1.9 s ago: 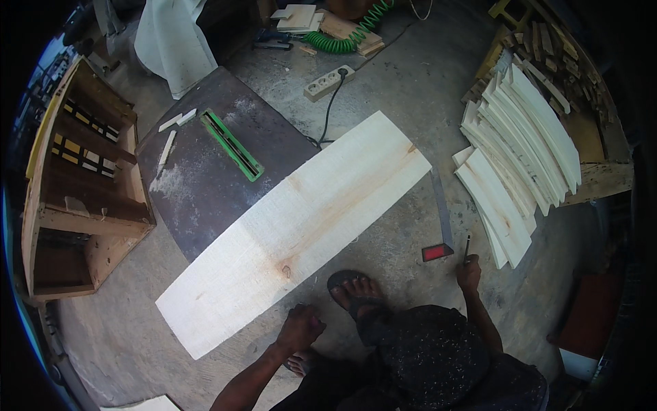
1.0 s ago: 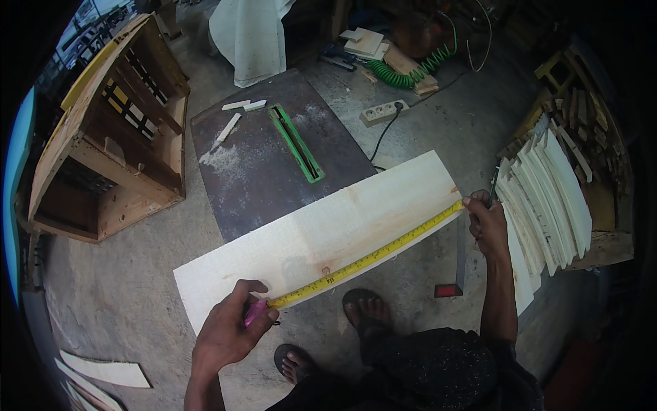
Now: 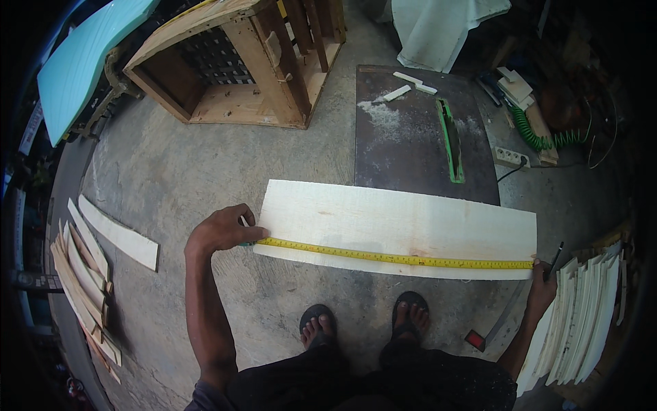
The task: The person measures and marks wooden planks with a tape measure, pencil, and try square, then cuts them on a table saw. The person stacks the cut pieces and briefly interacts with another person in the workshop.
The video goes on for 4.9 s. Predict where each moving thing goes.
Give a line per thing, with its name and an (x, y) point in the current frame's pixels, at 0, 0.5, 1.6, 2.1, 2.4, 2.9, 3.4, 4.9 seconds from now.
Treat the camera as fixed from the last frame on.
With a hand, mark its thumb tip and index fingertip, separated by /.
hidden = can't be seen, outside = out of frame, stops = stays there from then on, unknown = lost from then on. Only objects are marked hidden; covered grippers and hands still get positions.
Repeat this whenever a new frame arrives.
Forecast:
wide pale wooden plank with a knot: (409, 228) (409, 228) (409, 228) (440, 234) (438, 236) (405, 277) (396, 143) (377, 236)
pink tape measure: (246, 237) (279, 248) (296, 245) (333, 309) (305, 287) (259, 248) (259, 248) hidden
dark pencil: (554, 260) (545, 269) (434, 244) (524, 229) (497, 221) (468, 287) (437, 300) (444, 283)
steel try square with red handle: (497, 324) (497, 324) (497, 324) (497, 324) (497, 324) (497, 324) (497, 324) (440, 239)
left hand: (265, 235)/(249, 229) (302, 249)/(279, 245) (315, 248)/(292, 244) (353, 319)/(341, 304) (340, 321)/(326, 300) (392, 302)/(385, 295) (336, 257)/(332, 244) (407, 312)/(422, 289)
right hand: (539, 261)/(540, 266) (555, 247)/(526, 239) (389, 238)/(405, 248) (514, 230)/(524, 228) (490, 253)/(509, 206) (467, 294)/(482, 282) (424, 310)/(428, 293) (429, 294)/(422, 298)

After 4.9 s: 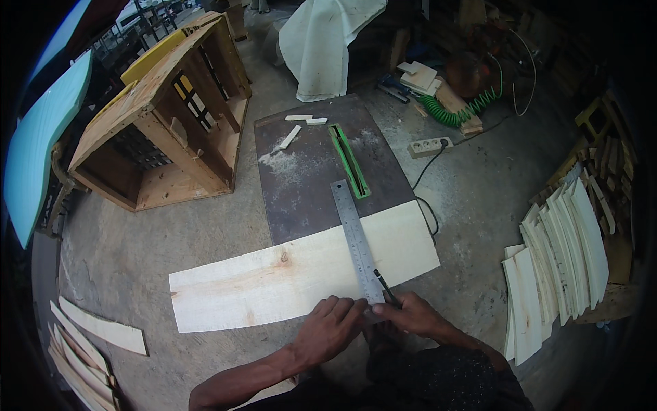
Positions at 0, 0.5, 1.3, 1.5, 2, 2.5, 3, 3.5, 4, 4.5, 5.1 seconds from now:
wide pale wooden plank with a knot: (306, 271) (306, 270) (306, 271) (304, 272) (306, 270) (308, 272) (321, 249) (313, 241) (313, 237) (310, 230) (308, 227)
dark pencil: (388, 290) (385, 282) (393, 256) (384, 254) (397, 313) (474, 314) hidden hidden hidden hidden hidden
steel try square with red handle: (359, 255) (354, 253) (353, 254) (351, 253) (352, 251) (492, 261) (482, 270) stops
left hand: (360, 327)/(364, 303) (358, 330)/(359, 278) (354, 331)/(360, 280) (354, 331)/(359, 279) (357, 332)/(362, 280) (267, 256)/(248, 266) (288, 226)/(263, 241) (282, 217)/(262, 226) (281, 211)/(261, 222) (279, 207)/(260, 218) (278, 203)/(257, 215)
right hand: (376, 305)/(375, 310) (370, 304)/(368, 312) (379, 248)/(378, 238) (371, 245)/(370, 233) (375, 317)/(381, 320) (475, 294)/(468, 295) (443, 227)/(447, 215) (421, 204)/(425, 200) (420, 198)/(423, 196) (417, 194)/(421, 194) (413, 191)/(421, 190)

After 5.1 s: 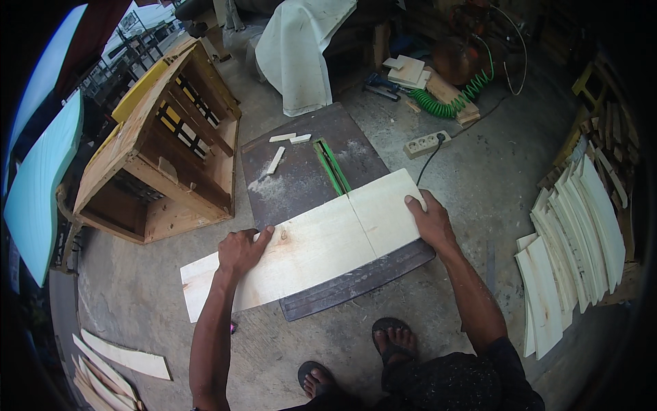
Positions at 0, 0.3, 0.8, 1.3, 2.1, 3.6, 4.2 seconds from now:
wide pale wooden plank with a knot: (305, 248) (303, 243) (301, 234) (300, 224) (294, 211) (230, 195) (484, 206)
left hand: (271, 228)/(255, 240) (269, 225)/(254, 235) (266, 216)/(252, 225) (263, 209)/(249, 216) (259, 195)/(245, 209) (203, 176)/(205, 197) (379, 208)/(362, 196)
right hand: (409, 198)/(419, 194) (407, 195)/(417, 190) (401, 186)/(409, 184) (394, 177)/(404, 177) (385, 164)/(396, 164) (423, 122)/(431, 118) (426, 342)/(422, 276)

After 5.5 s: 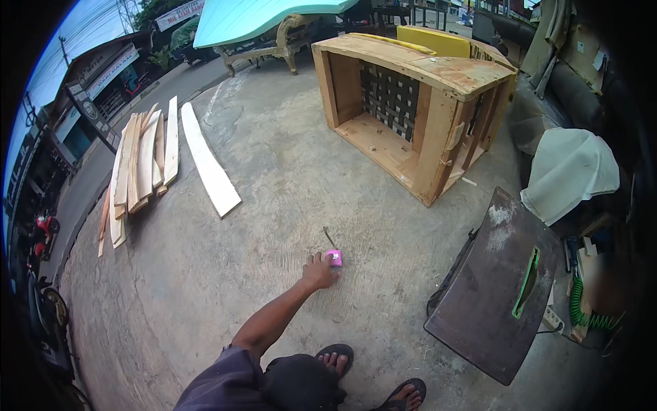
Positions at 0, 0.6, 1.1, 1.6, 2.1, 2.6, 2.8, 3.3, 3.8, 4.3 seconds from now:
pink tape measure: (334, 258) (389, 343) (389, 358) (411, 328) hidden hidden hidden hidden hidden hidden
long pale plank with rounded tip: (205, 159) (205, 159) (205, 159) (205, 159) (205, 159) (205, 159) (205, 159) (204, 159) (185, 162) (156, 204)
left hand: (340, 276)/(332, 257) (387, 345)/(388, 325) (293, 361)/(293, 356) (239, 241)/(239, 248) (242, 202)/(235, 218) (226, 176)/(228, 183) (212, 208)/(217, 215) (194, 232)/(194, 239) (196, 219)/(204, 235) (170, 252)/(184, 257)
right hand: outside (419, 377)/(427, 367) (391, 360)/(393, 342) (400, 337)/(403, 328) (366, 321)/(376, 317) (288, 222)/(295, 219) (264, 196)/(270, 194) (239, 198)/(250, 190) (207, 204)/(213, 202) (170, 228)/(181, 232)

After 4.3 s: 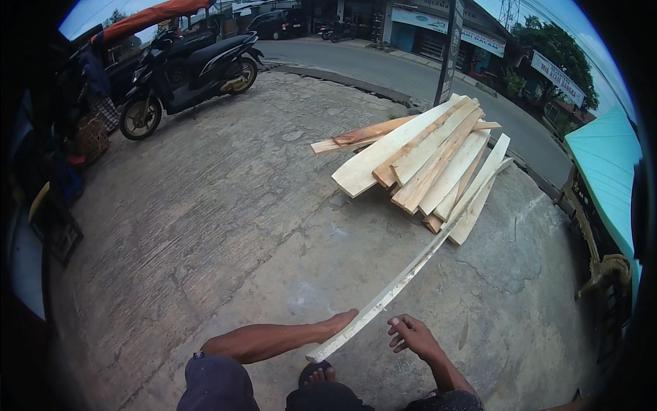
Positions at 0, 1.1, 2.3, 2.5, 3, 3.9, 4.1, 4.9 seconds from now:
long pale plank with rounded tip: (426, 255) (436, 232) (417, 182) stops
reddish-brown plank: (375, 130) (375, 130) (372, 133) (371, 140) (381, 144) (396, 155) stops
left hand: (359, 308)/(357, 328) (226, 327)/(217, 335) (328, 135)/(319, 138) (326, 142)/(317, 152) (346, 150)/(331, 161) (358, 182)/(351, 188) (345, 186)/(340, 191) (333, 208)/(331, 205)
right hand: (396, 319)/(393, 325) (458, 208)/(449, 209) (469, 233)/(468, 234) (471, 251)/(468, 254) (461, 244)/(463, 246) (469, 258)/(471, 266) (473, 254)/(478, 259) (475, 240)/(485, 245)

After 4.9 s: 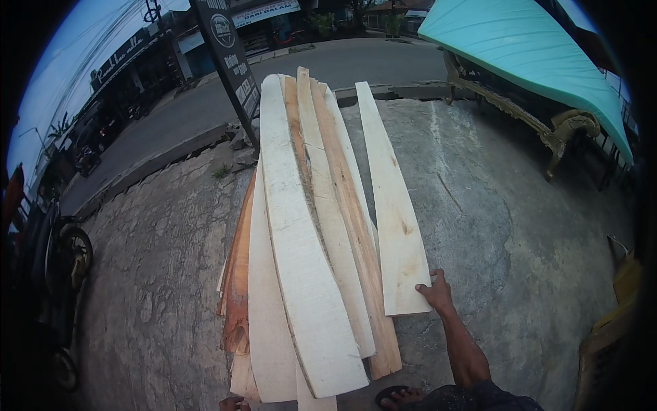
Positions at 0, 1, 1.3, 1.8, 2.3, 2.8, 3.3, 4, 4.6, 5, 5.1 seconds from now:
tapered pale plank: (392, 200) (399, 163) (399, 163) hidden hidden hidden hidden hidden hidden hidden hidden
left hand: (247, 405)/(242, 400) outside unknown

